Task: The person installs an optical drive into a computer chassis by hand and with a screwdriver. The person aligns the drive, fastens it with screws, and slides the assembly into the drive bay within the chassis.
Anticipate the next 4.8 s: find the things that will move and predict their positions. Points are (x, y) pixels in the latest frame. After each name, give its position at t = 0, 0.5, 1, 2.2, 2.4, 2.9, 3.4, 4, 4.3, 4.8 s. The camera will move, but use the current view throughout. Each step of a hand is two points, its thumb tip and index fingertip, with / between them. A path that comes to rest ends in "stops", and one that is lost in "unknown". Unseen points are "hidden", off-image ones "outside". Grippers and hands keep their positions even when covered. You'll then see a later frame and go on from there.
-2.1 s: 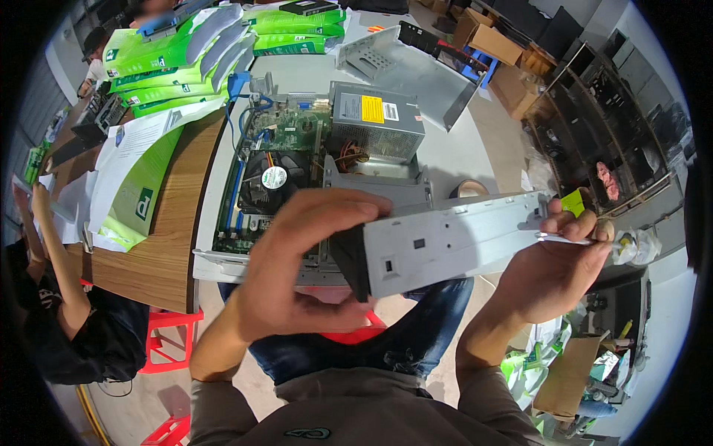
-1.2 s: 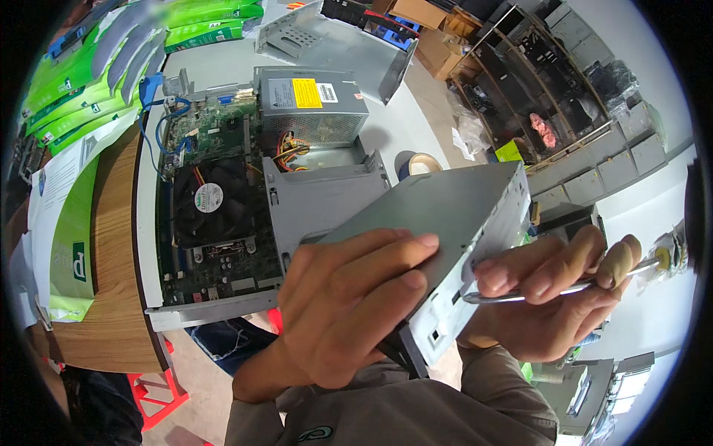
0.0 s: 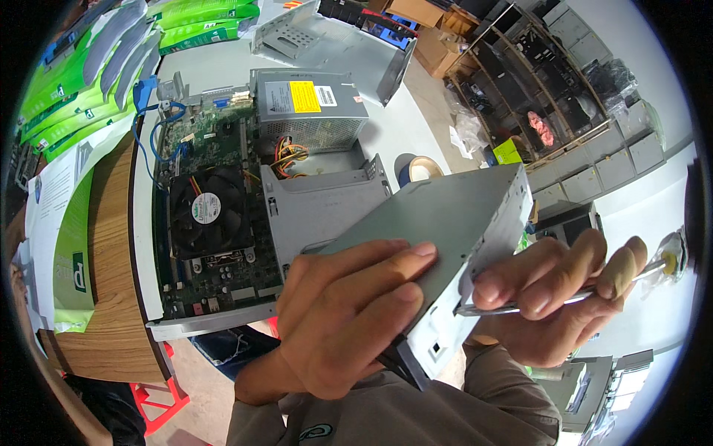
silver optical drive: (446, 245) (446, 249) (443, 248) (422, 240) (418, 234) (418, 234) (417, 230) (420, 235) stops
screwdriver with plastic-wrapped handle: (602, 289) (606, 328) (611, 265) (607, 217) (594, 174) (593, 199) (613, 236) (592, 176) (603, 209) (604, 157)
left hand: (427, 316)/(413, 282) (415, 313)/(413, 283) (446, 356)/(395, 247) (442, 353)/(361, 240) (441, 353)/(350, 227) (439, 364)/(352, 238) (439, 349)/(344, 222) (442, 355)/(359, 244) (444, 356)/(353, 229) (433, 330)/(336, 229)
right hand: (625, 300)/(596, 279) (574, 348)/(591, 326) (619, 278)/(590, 252) (571, 246)/(589, 216) (622, 187)/(581, 151) (596, 201)/(583, 194) (571, 233)/(581, 215) (604, 177)/(569, 168) (568, 208)/(576, 205) (619, 179)/(581, 158)

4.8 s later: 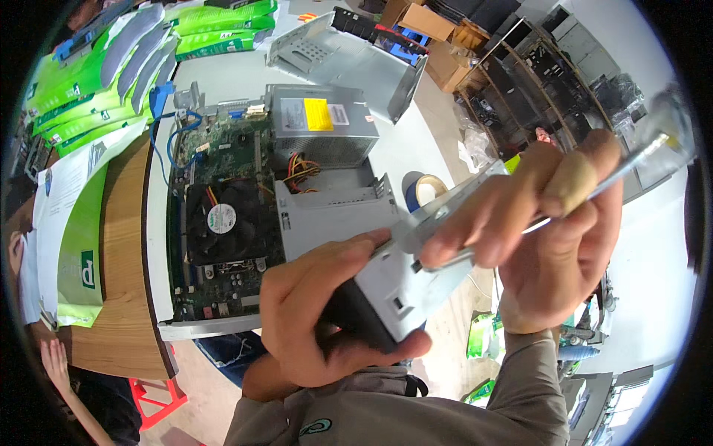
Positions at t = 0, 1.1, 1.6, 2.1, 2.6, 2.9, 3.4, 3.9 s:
silver optical drive: (421, 256) (397, 302) (386, 301) (387, 288) (389, 287) (391, 282) (400, 272) (401, 282)
screwdriver with plastic-wrapped handle: (590, 193) (602, 225) (592, 188) (586, 184) (585, 181) (584, 186) (577, 255) (582, 204)
left hand: (430, 342)/(347, 249) (331, 427)/(290, 359) (225, 352)/(287, 296) (227, 371)/(291, 287) (227, 372)/(290, 286) (238, 397)/(278, 282) (338, 442)/(260, 328) outside/(263, 339)
right hand: (603, 214)/(569, 193) (605, 246)/(580, 222) (604, 190)/(575, 177) (598, 191)/(572, 179) (576, 196)/(565, 178) (561, 202)/(563, 186) (568, 254)/(542, 240) (593, 214)/(580, 183)

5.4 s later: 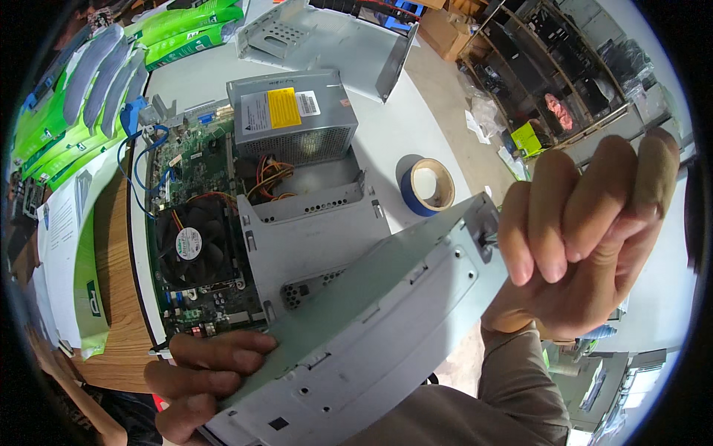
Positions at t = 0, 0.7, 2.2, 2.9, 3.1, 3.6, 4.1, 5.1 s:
silver optical drive: (373, 321) (342, 362) (359, 341) (313, 357) (330, 338) (336, 325) (337, 339) (338, 346)
screwdriver with plastic-wrapped handle: (618, 223) (635, 277) (647, 290) (677, 203) (670, 173) (636, 313) (591, 365) (656, 240)
left hand: outside/(161, 365) outside/(233, 391) (371, 396)/(266, 344) (460, 334)/(421, 282) (462, 316)/(434, 278) (438, 284)/(459, 267) (428, 300)/(431, 279) (480, 336)/(420, 280)
right hand: (653, 228)/(637, 206) (612, 272)/(602, 264) (661, 299)/(671, 252) (671, 225)/(658, 185) (653, 233)/(647, 191) (638, 333)/(600, 349) (608, 379)/(573, 382) (642, 270)/(638, 245)

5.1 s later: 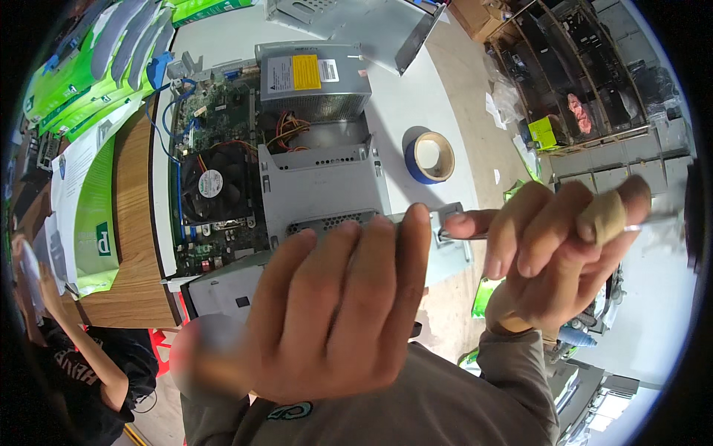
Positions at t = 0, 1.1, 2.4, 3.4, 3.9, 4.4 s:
silver optical drive: (329, 268) (343, 281) (329, 220) (325, 218) (335, 229) (336, 228)
screwdriver with plastic-wrapped handle: (602, 230) (581, 231) (525, 282) (521, 313) (497, 343) (474, 401)
left hand: (445, 282)/(399, 223) (281, 342)/(222, 277) (352, 270)/(311, 240) (335, 275)/(296, 246) (344, 291)/(295, 246) (346, 294)/(295, 246)
right hand: (583, 251)/(584, 229) (591, 238)/(591, 231) (664, 275)/(557, 297) (648, 312)/(535, 312) (618, 383)/(490, 367) outside/(472, 416)

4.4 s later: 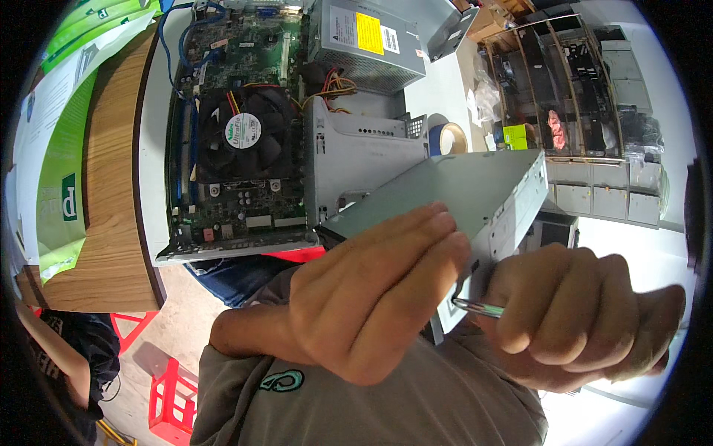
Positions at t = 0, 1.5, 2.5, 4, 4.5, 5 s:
silver optical drive: (462, 214) (449, 207) (466, 225) (425, 135) (467, 194) (484, 200)
screwdriver with plastic-wrapped handle: (596, 332) (611, 266) (630, 321) (534, 216) (559, 224) (581, 217)
left hand: (442, 277)/(440, 231) (437, 325)/(409, 256) (428, 292)/(404, 235) (286, 58)/(304, 61) (340, 162)/(339, 177) (433, 261)/(443, 173)
right hand: (642, 344)/(607, 334) (507, 233)/(557, 245) unknown

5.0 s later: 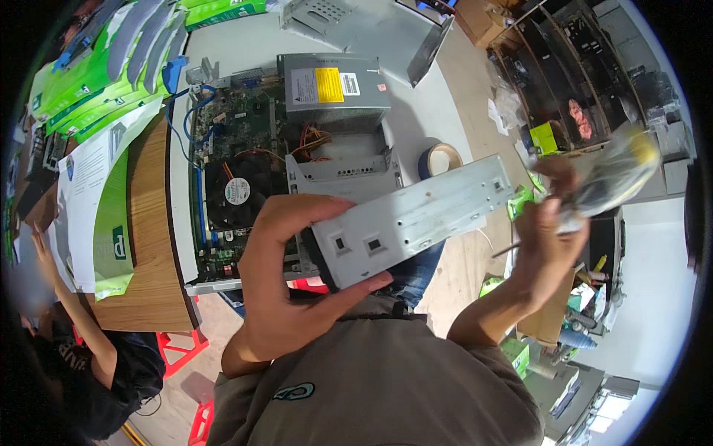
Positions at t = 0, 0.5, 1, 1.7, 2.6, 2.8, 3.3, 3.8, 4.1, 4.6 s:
screwdriver with plastic-wrapped handle: (568, 212) (619, 225) (599, 233) (625, 206) (597, 215) (603, 217) (606, 215) (575, 156) (558, 136) (558, 134)
left hand: (378, 281)/(339, 207) (415, 298)/(389, 198) (413, 272)/(399, 223) (401, 277)/(392, 253) (400, 274)/(390, 221) (404, 273)/(390, 221) (404, 277)/(392, 227) (404, 285)/(389, 228) stops

